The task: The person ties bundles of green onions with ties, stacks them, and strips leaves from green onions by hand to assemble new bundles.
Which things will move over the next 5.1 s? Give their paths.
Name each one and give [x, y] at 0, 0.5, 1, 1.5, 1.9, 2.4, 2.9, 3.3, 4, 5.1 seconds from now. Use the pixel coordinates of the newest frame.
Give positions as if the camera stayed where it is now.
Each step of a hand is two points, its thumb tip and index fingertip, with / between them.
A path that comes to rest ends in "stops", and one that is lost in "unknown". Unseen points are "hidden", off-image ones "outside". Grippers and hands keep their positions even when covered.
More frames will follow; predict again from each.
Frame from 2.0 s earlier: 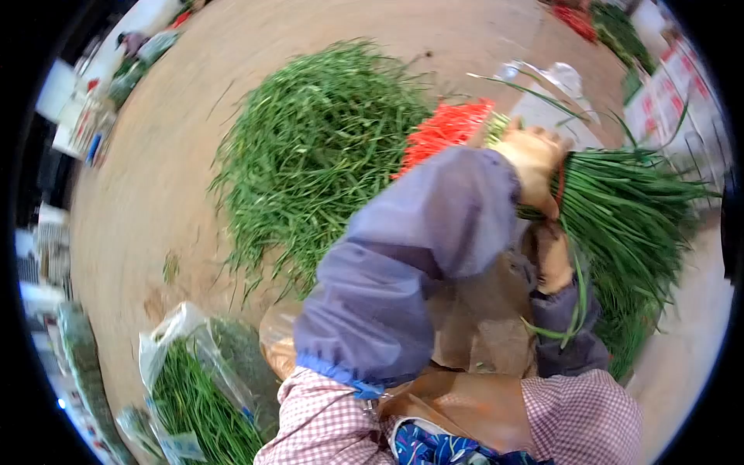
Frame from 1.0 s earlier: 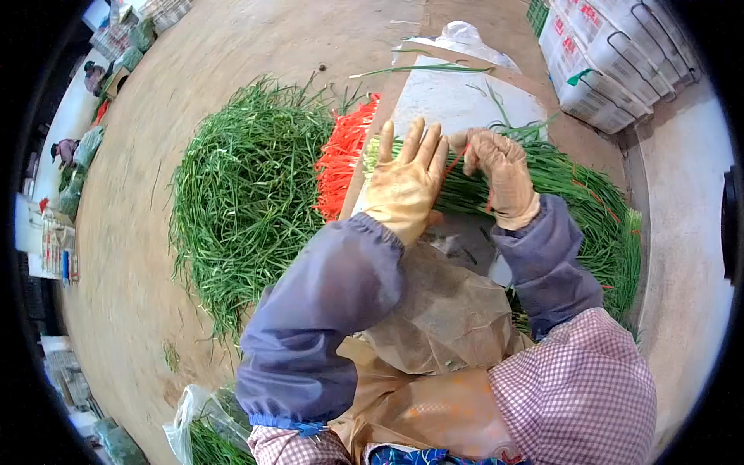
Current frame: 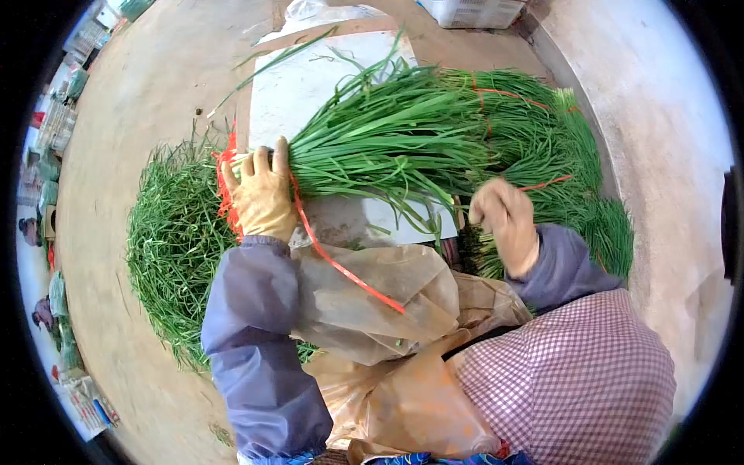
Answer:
large tied bundle of green onions: [355, 145] [366, 142] [370, 141] [416, 182] [427, 241] [442, 251] [329, 313] [339, 308] [335, 294] [545, 135]
red plastic tie: [298, 200] [292, 191] [294, 196] [339, 198] [415, 203] [430, 241] [186, 332] [185, 314] [196, 272] [575, 105]
left hand: [279, 183]/[279, 137] [288, 192]/[280, 136] [293, 199]/[279, 140] [297, 185]/[312, 140] [365, 232]/[423, 213] [372, 294]/[360, 197] [172, 324]/[170, 273] [180, 289]/[169, 268] [208, 256]/[172, 246] [484, 278]/[457, 237]
right hand: [473, 200]/[471, 212] [492, 182]/[484, 195] [502, 141]/[497, 150] [503, 173]/[486, 106] [449, 281]/[383, 175] [466, 319]/[445, 177] [539, 110]/[537, 110] [527, 103]/[529, 107] [535, 146]/[486, 81] [558, 142]/[556, 143]

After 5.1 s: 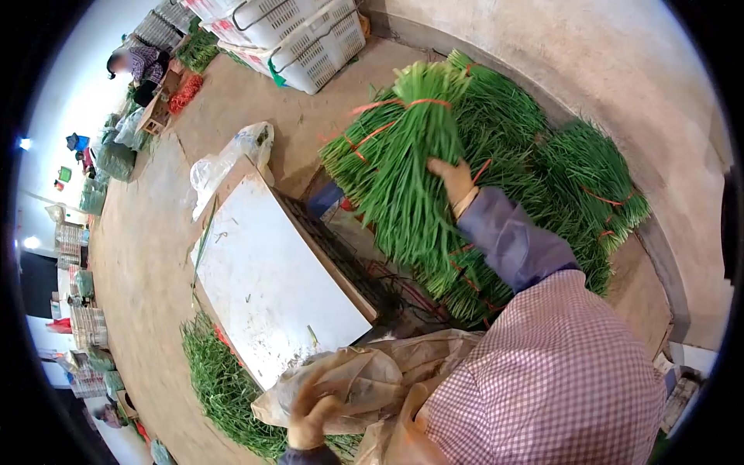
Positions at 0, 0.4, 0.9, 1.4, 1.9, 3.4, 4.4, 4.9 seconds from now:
large tied bundle of green onions: [416, 163] [461, 146] [486, 138] hidden hidden hidden hidden hidden
red plastic tie: [424, 102] [476, 90] [502, 116] hidden hidden hidden hidden hidden
red plastic tie: hidden hidden hidden hidden [227, 350] [244, 454] hidden hidden
left hand: [338, 394]/[323, 364] [265, 403]/[262, 383] [268, 441]/[260, 425] outside outside outside unknown
right hand: [429, 162]/[438, 155] [476, 134]/[491, 134] [520, 133]/[529, 117] [229, 374]/[227, 366] [227, 361]/[227, 356] [187, 261]/[195, 261] unknown

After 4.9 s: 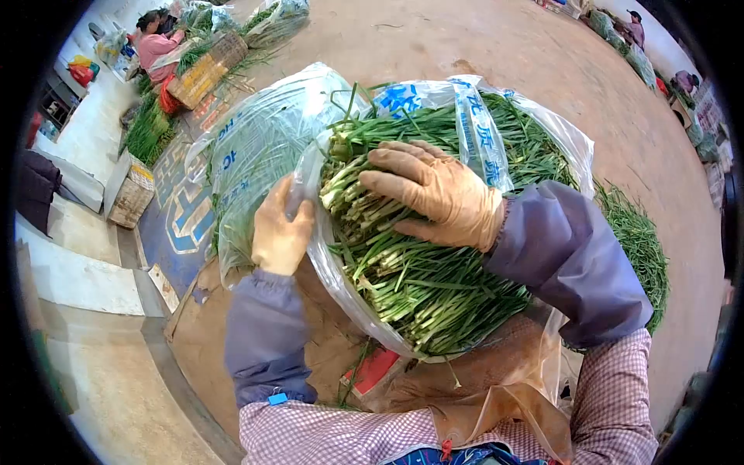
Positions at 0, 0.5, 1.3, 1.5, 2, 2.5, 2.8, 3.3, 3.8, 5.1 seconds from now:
loose handful of green onions: [389, 192] [384, 189] [380, 170] [385, 162] [504, 123] [502, 151] [475, 156] [550, 145] [590, 175] [573, 371]
left hand: [304, 207]/[292, 174] [306, 198]/[301, 168] [310, 202]/[307, 171] [309, 203]/[304, 175] [363, 240]/[301, 164] [505, 245]/[456, 144] [504, 205]/[490, 148] [494, 147]/[468, 117] [431, 154]/[429, 115] [608, 393]/[593, 386]
right hand: [402, 227]/[365, 176] [377, 234]/[339, 155] [356, 198]/[327, 140] [365, 187]/[349, 147] [481, 122]/[503, 78] [493, 165]/[509, 114] [521, 220]/[506, 110] [562, 135]/[569, 108] [635, 179]/[634, 165] [644, 342]/[642, 339]

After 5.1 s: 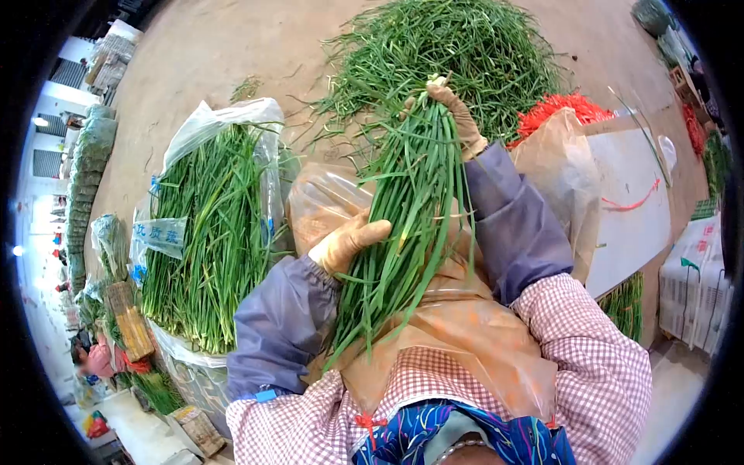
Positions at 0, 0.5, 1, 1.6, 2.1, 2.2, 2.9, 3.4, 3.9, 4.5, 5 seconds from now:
loose handful of green onions: [413, 203] [400, 191] [376, 221] [391, 148] [321, 113] [325, 123] [325, 238] [341, 231] [349, 242] [357, 239] [360, 241]
left hand: [381, 225]/[407, 213] [385, 204]/[398, 197] [399, 180]/[400, 195] [405, 175]/[404, 169] [338, 184]/[321, 156] [334, 205]/[307, 174] [320, 322]/[320, 306] [336, 316]/[324, 284] stops
right hand: [432, 87]/[420, 93] [417, 112]/[396, 128] [388, 163]/[373, 183] [383, 121]/[385, 118] [335, 184]/[301, 171] [325, 166]/[296, 172] [437, 66]/[433, 69] [374, 133]/[373, 135] [361, 171]/[360, 163] [381, 166]/[387, 159] [372, 187]/[375, 165]

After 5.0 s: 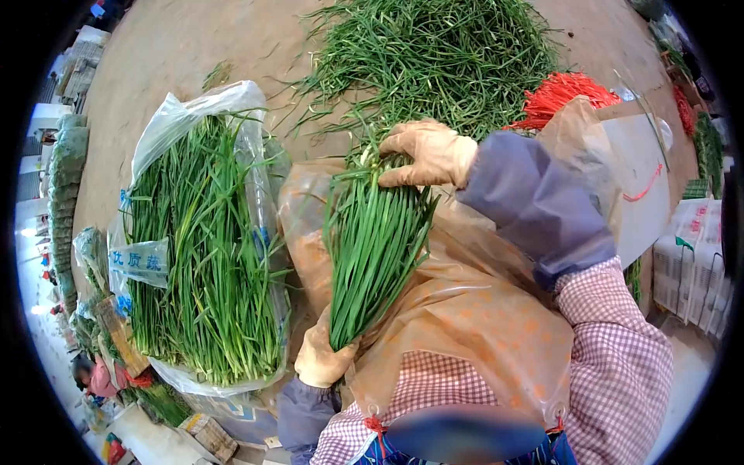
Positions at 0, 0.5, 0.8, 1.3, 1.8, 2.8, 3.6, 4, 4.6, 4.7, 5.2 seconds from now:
loose handful of green onions: [374, 246] [379, 246] [383, 247] [386, 249] [381, 261] [357, 232] [377, 241] [381, 238] [381, 239] [385, 238] [378, 241]
left hand: [358, 336]/[342, 299] [351, 345]/[340, 300] [352, 347]/[340, 299] [354, 349]/[342, 298] [357, 352]/[343, 298] [327, 331]/[307, 277] [344, 335]/[337, 281] stops
right hand: [388, 185]/[386, 155] [385, 185]/[376, 168] [417, 122]/[414, 112] [391, 156]/[392, 146] [396, 202]/[395, 178] [399, 151]/[385, 138] [410, 176]/[398, 155] [468, 68]/[468, 45] [411, 103]/[400, 108] [454, 45]/[446, 54] [420, 205]/[413, 179]

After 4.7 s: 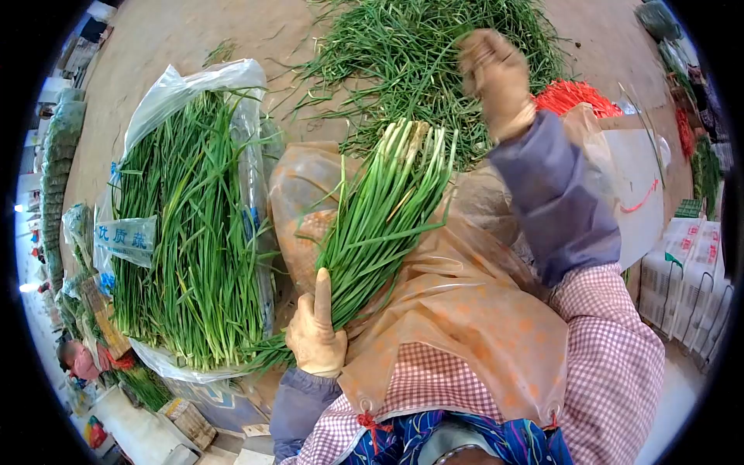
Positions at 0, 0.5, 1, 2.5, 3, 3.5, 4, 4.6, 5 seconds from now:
loose handful of green onions: [378, 227] [371, 229] [370, 233] [382, 240] [387, 230] [380, 220] [376, 234] [345, 215] [339, 216]
left hand: [331, 328]/[320, 271] [333, 326]/[322, 270] [333, 325]/[325, 270] [333, 326]/[335, 271] [332, 328]/[327, 271] [333, 326]/[320, 267] [336, 330]/[320, 272] [349, 325]/[332, 295] [349, 327]/[336, 309]
right hand: [467, 37]/[458, 45] [417, 195]/[412, 168] [411, 195]/[412, 180] [368, 169]/[341, 136] [440, 53]/[449, 43] [470, 68]/[471, 47] [420, 154]/[414, 151] [425, 154]/[411, 161] [482, 89]/[491, 63]

